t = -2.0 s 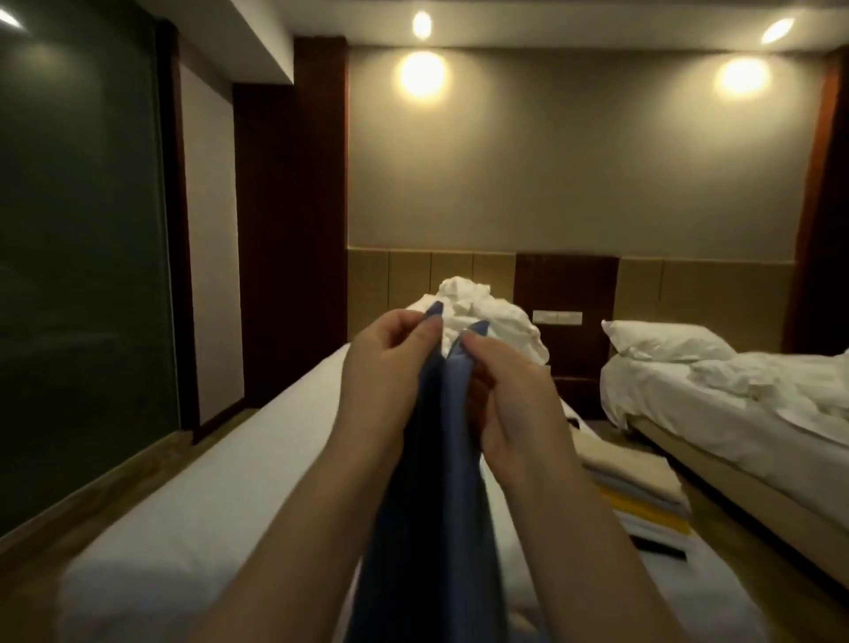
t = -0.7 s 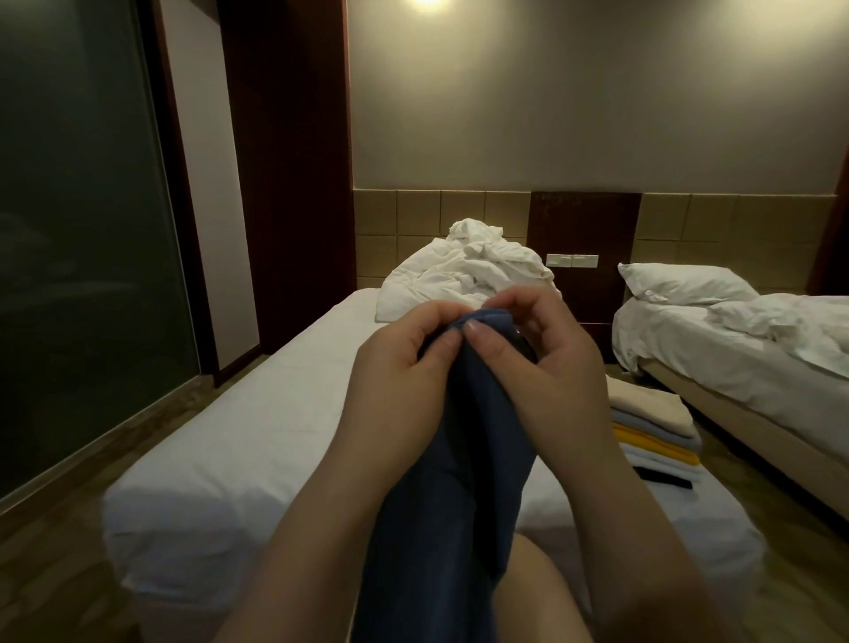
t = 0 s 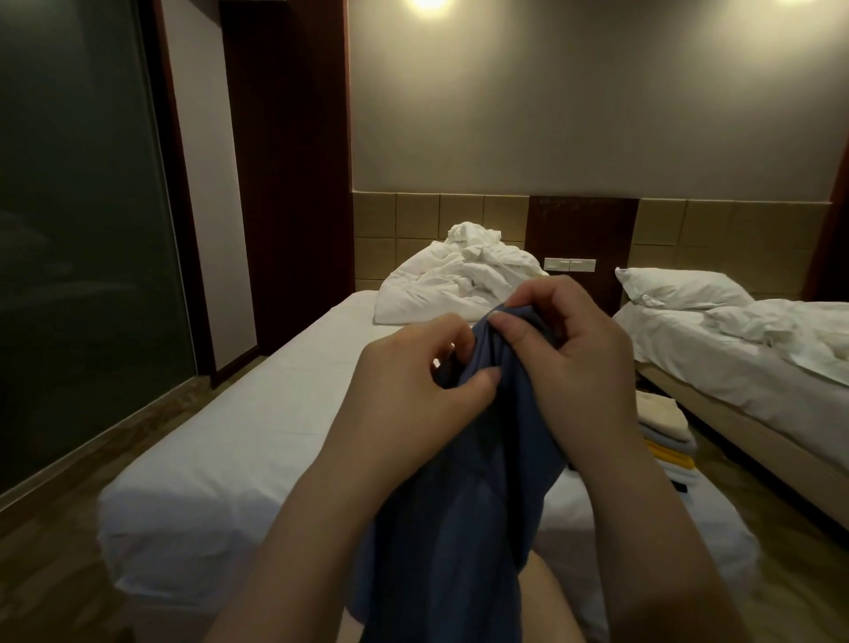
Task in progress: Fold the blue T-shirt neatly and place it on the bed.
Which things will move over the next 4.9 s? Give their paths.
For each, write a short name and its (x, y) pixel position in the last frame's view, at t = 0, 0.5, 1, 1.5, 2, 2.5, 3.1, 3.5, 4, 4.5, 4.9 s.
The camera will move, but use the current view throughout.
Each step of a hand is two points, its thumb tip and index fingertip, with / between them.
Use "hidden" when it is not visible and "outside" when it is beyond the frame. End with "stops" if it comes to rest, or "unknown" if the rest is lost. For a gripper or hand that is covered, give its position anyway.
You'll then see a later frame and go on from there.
blue T-shirt: (458, 510) (474, 500) (486, 506) (466, 491) (483, 451) (517, 410) (525, 417) (520, 345) (514, 226) (526, 259) (530, 274)
left hand: (500, 362)/(478, 360) (484, 358)/(478, 385) (490, 371)/(479, 365) (474, 372)/(473, 390) (468, 370)/(455, 387) (445, 369)/(436, 397) (440, 308)/(447, 309) (432, 260)/(432, 262) (435, 111)/(436, 130) (441, 163)/(438, 178) (447, 210)/(447, 218)
right hand: (486, 315)/(501, 307) (509, 313)/(527, 309) (513, 316)/(529, 314) (511, 302)/(520, 288) (499, 255)/(502, 249) (554, 222)/(555, 218) (573, 269)/(569, 269) (589, 210)/(584, 196) (573, 49)/(580, 60) (553, 102)/(560, 108) (566, 173)/(564, 188)

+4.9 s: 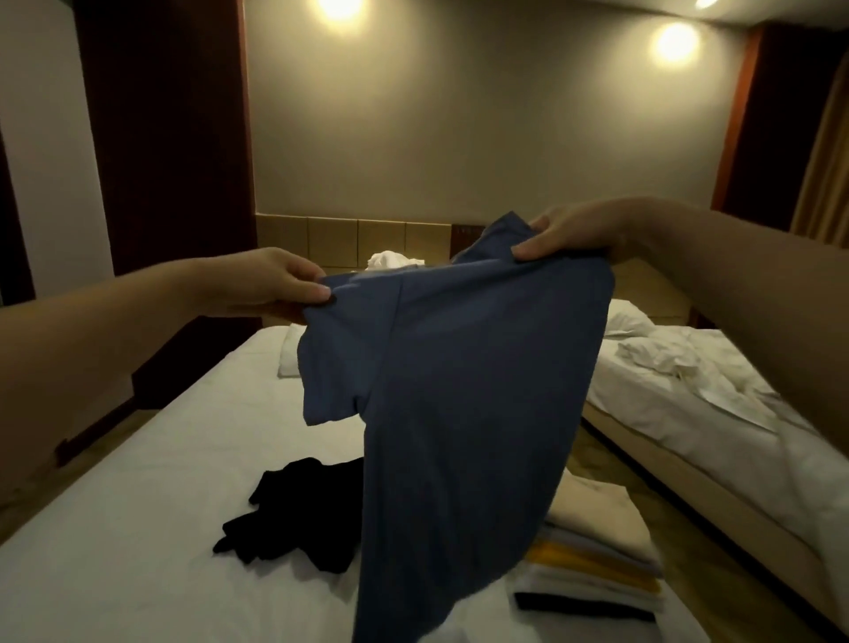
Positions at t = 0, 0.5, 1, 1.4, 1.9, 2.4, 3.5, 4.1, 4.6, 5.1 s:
blue T-shirt: (464, 404) (437, 334) (442, 394) outside outside outside outside outside outside outside
left hand: (338, 299)/(338, 308) (352, 251)/(347, 248) (317, 383)/(314, 375) outside outside outside outside outside outside outside
right hand: (514, 268)/(505, 272) (467, 194)/(474, 192) (476, 338)/(474, 322) outside outside outside outside outside outside outside

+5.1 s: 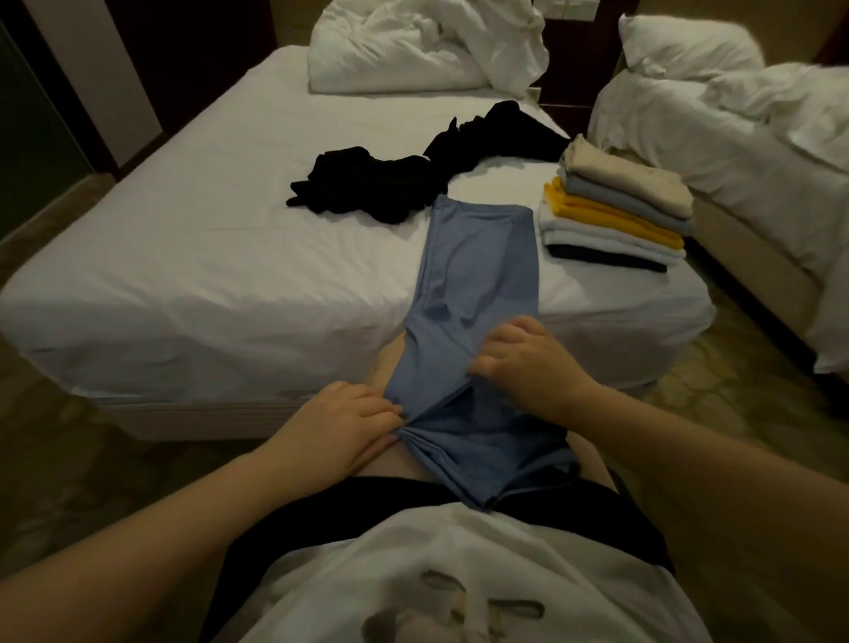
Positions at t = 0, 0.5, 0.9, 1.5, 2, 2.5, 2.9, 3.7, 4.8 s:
blue T-shirt: (464, 345) (475, 351) (490, 265) (477, 244) (475, 253) (479, 261) (480, 262) (479, 279) (477, 315)
left hand: (405, 433)/(396, 433) (386, 438)/(408, 409) (429, 259)/(432, 268) (445, 191)/(458, 198) (460, 236)/(456, 234) (453, 240)/(453, 249) (436, 295)/(427, 280) (414, 317)/(419, 306) (458, 293)/(455, 286)
right hand: (491, 378)/(478, 380) (530, 492)/(499, 451) (560, 281)/(553, 275) (512, 190)/(524, 185) (504, 224)/(531, 214) (528, 282)/(542, 266) (520, 327)/(544, 299) (544, 336)/(542, 325) (535, 266)/(531, 267)

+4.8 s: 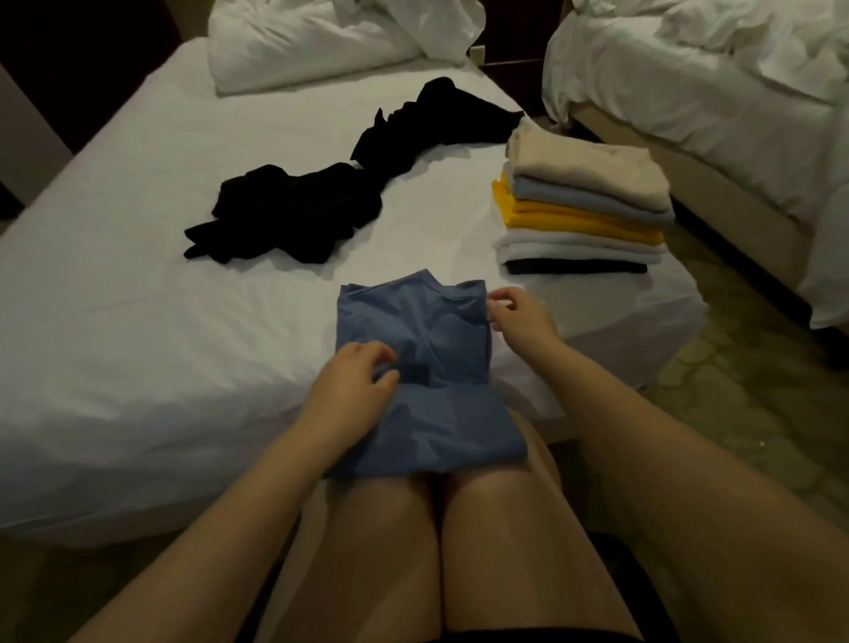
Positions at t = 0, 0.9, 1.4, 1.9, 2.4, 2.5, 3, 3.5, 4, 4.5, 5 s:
blue T-shirt: (427, 378) (424, 368) (419, 359) (416, 335) (421, 333) (421, 338) (421, 345) (418, 329) (551, 166) (547, 215) (544, 194)
left hand: (393, 364)/(391, 350) (431, 441)/(420, 424) (369, 493)/(366, 434) (333, 416)/(336, 417) (347, 270)/(349, 281) (350, 266)/(352, 281) (358, 265)/(358, 286) (383, 311)/(336, 267) (525, 125)/(552, 57) (533, 167)/(525, 136) (544, 118)/(514, 93)
right hand: (490, 299)/(487, 298) (474, 336)/(485, 312) (479, 475)/(477, 449) (491, 398)/(498, 395) (470, 256)/(471, 265) (469, 256)/(472, 265) (476, 257)/(483, 272) (455, 311)/(479, 271) (650, 134)/(668, 80) (618, 180)/(620, 156) (617, 111)/(624, 85)

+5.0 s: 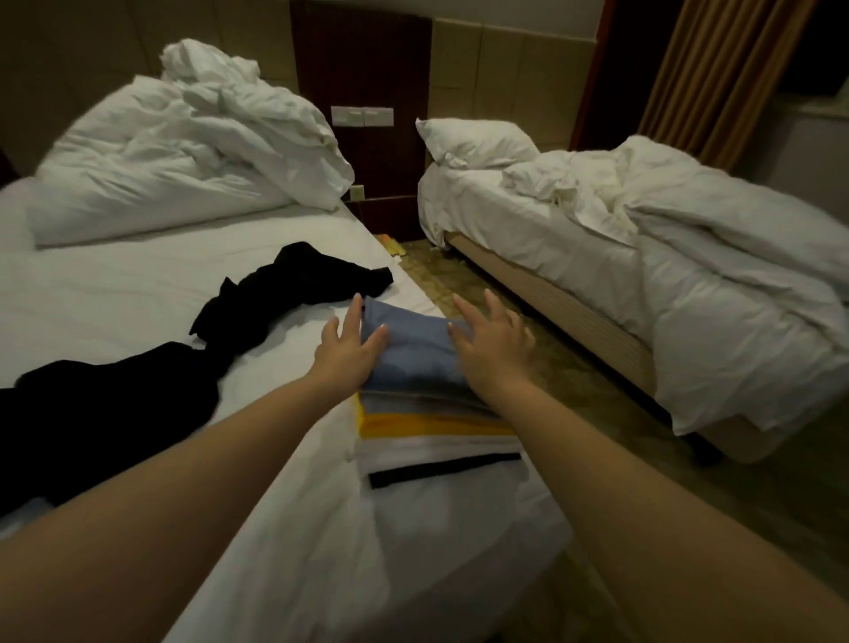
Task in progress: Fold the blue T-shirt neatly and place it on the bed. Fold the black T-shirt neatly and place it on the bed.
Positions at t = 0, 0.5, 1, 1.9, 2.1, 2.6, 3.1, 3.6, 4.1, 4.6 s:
blue T-shirt: (414, 355) (465, 349) stops
black T-shirt: (100, 418) (100, 418) (98, 424) (28, 476) (84, 491) (73, 636) outside outside outside hidden
left hand: (384, 320)/(352, 291) (106, 467)/(60, 425) (28, 516)/outside outside outside outside unknown
right hand: (453, 317)/(457, 289) (224, 396)/(220, 359) (134, 451)/(114, 432) outside outside outside unknown

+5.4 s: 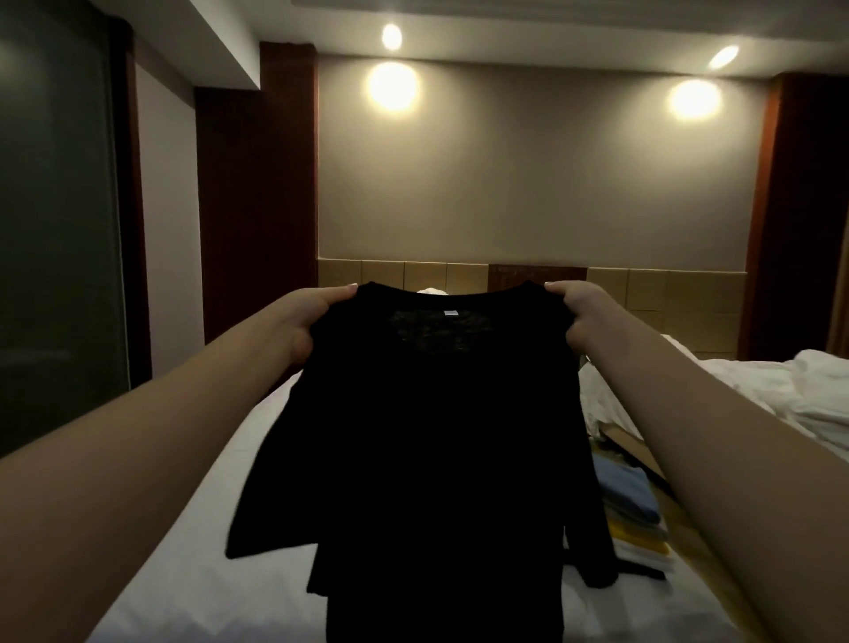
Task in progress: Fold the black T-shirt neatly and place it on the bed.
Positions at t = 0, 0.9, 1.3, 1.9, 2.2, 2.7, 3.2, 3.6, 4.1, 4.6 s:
black T-shirt: (438, 464) (434, 623) (432, 638) (463, 534) (491, 482) (474, 456) (462, 312) (447, 241) (444, 575) (459, 353)
left hand: (360, 293)/(368, 304) (461, 425)/(460, 426) (433, 454)/(464, 452) (434, 423)/(443, 410) (419, 451)/(416, 458) (383, 384)/(382, 385) (401, 260)/(392, 259) (394, 217)/(383, 207) (333, 555)/(349, 569) (361, 281)/(370, 283)
right hand: (540, 289)/(529, 298) (451, 430)/(425, 433) (438, 434)/(457, 445) (457, 348)/(471, 363) (471, 300)/(490, 311) (536, 372)/(521, 366) (504, 209)/(500, 213) (513, 175)/(511, 176) (546, 550)/(556, 556) (577, 259)/(567, 243)

